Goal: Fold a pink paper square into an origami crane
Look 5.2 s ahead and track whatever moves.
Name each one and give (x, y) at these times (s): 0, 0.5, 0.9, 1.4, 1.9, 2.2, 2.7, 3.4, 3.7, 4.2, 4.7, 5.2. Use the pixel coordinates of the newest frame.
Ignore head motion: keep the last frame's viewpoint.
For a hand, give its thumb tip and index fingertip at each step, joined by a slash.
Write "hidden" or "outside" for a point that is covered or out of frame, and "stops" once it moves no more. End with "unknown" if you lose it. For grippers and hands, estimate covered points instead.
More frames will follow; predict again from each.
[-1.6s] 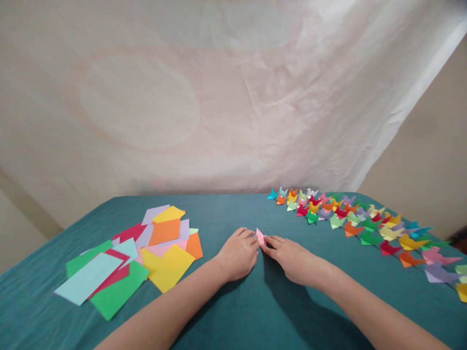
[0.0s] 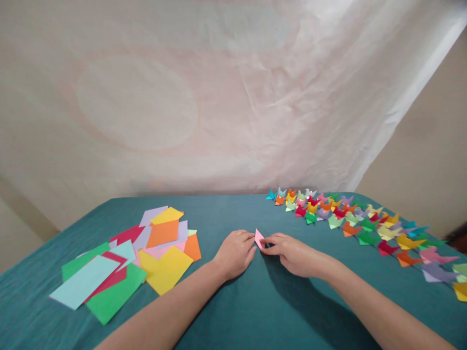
left hand: (256, 249)/(259, 242) (259, 253)/(263, 239) (263, 258)/(265, 239) (264, 264)/(265, 239) (264, 264)/(265, 239) (265, 264)/(266, 243) (263, 266)/(267, 250) (262, 267)/(267, 252) (258, 251)/(259, 244) (259, 253)/(260, 244) (260, 254)/(264, 240) (263, 264)/(266, 240)
right hand: (284, 256)/(260, 255) (287, 254)/(260, 251) (284, 254)/(261, 253) (285, 254)/(262, 254) (284, 254)/(262, 255) (287, 256)/(260, 253) (292, 255)/(263, 244) (283, 255)/(261, 246) stops

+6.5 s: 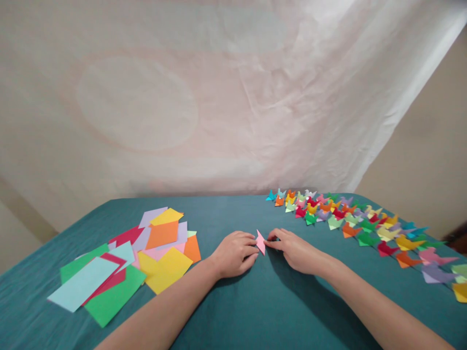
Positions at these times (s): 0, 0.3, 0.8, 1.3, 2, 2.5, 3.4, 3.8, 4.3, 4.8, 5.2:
left hand: (258, 256)/(262, 255) (257, 256)/(262, 254) (257, 256)/(263, 255) (258, 255)/(265, 248) (256, 247)/(265, 244) (256, 246)/(263, 244) (259, 252)/(262, 247) (259, 254)/(264, 246) (261, 260)/(263, 252) (260, 265)/(263, 253) (264, 273)/(266, 256)
right hand: (284, 249)/(262, 247) (283, 249)/(262, 247) (284, 249)/(264, 248) (281, 247)/(262, 244) (269, 246)/(263, 245) (265, 245)/(257, 241) (266, 246)/(258, 241) (265, 247)/(257, 243) (264, 246)/(256, 240) (260, 236)/(255, 231) (260, 238)/(256, 241)

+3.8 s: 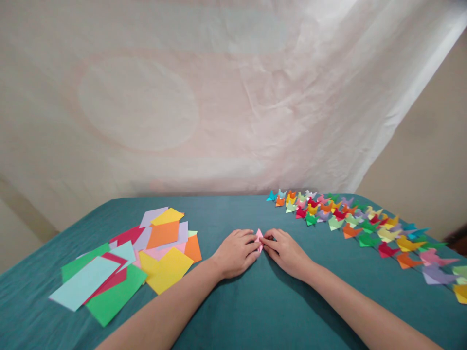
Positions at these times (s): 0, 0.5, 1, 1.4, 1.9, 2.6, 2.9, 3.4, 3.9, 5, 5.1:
folded pink origami paper: (259, 240) (259, 240) (258, 241) (257, 242) (261, 260) (261, 258) stops
left hand: (260, 254)/(265, 246) (262, 260)/(263, 252) (260, 265)/(263, 253) (265, 273)/(267, 256) (268, 296)/(267, 269) unknown
right hand: (266, 247)/(258, 243) (265, 246)/(256, 241) (260, 236)/(256, 231) (260, 238)/(257, 241) (268, 259)/(263, 265) (272, 257)/(269, 259) (272, 256)/(269, 259) (271, 256)/(268, 259) (268, 257)/(267, 256) (264, 263)/(262, 269) (264, 263)/(262, 270)

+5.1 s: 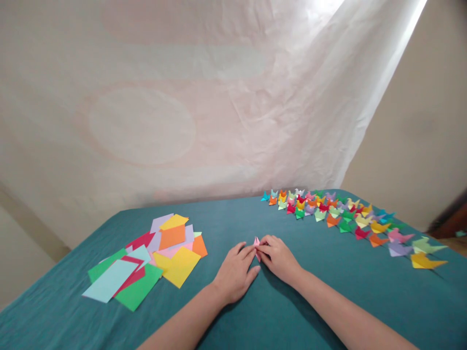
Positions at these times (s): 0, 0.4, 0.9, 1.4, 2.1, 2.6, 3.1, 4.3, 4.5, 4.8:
left hand: (259, 269)/(260, 253) (259, 269)/(259, 254) (257, 266)/(259, 255) (258, 267)/(259, 253) (258, 268)/(259, 252) (258, 268)/(259, 252) (259, 269)/(260, 253) (256, 264)/(261, 261) (256, 252)/(251, 242) (259, 255)/(253, 243)
right hand: (260, 252)/(259, 257) (259, 252)/(259, 258) (259, 252)/(256, 254) (258, 252)/(254, 248) (258, 249)/(254, 243) (258, 247)/(254, 243) (257, 244)/(257, 247) (260, 249)/(255, 236) stops

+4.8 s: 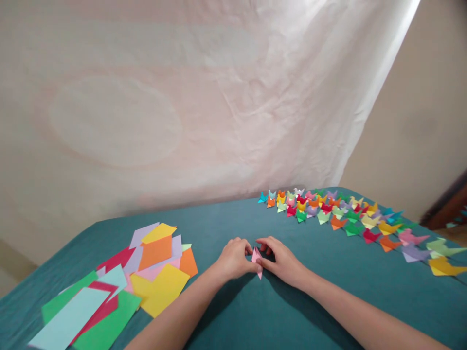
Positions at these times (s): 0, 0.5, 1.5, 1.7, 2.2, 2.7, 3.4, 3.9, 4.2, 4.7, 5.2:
left hand: (260, 271)/(252, 256) (259, 254)/(256, 258) (264, 252)/(261, 254) (264, 252)/(262, 256) (265, 257)/(262, 260) (264, 252)/(262, 257) (264, 249)/(261, 258) (263, 247)/(262, 257) (265, 248)/(263, 256) (264, 247)/(266, 253) (264, 246)/(266, 251)
right hand: (260, 260)/(256, 245) (264, 252)/(260, 236) (269, 244)/(262, 238) (268, 245)/(261, 239) (269, 250)/(262, 243) (268, 248)/(261, 243) (269, 249)/(265, 242) (269, 248)/(265, 246) stops

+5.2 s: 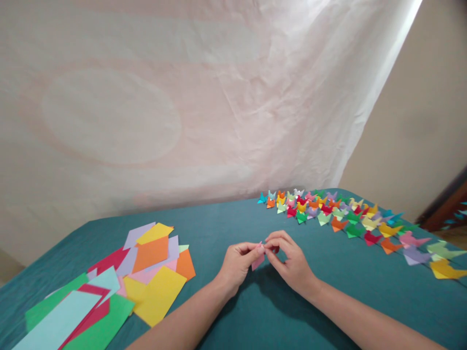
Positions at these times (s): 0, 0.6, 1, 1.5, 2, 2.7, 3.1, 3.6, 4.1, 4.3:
folded pink origami paper: (258, 257) (257, 256) (256, 255) (256, 253) (259, 246) (262, 248) (265, 249) stops
left hand: (265, 247)/(267, 253) (262, 246)/(265, 250) (261, 246)/(265, 250) (261, 243)/(264, 251) (262, 246)/(267, 240) (263, 249)/(265, 250) stops

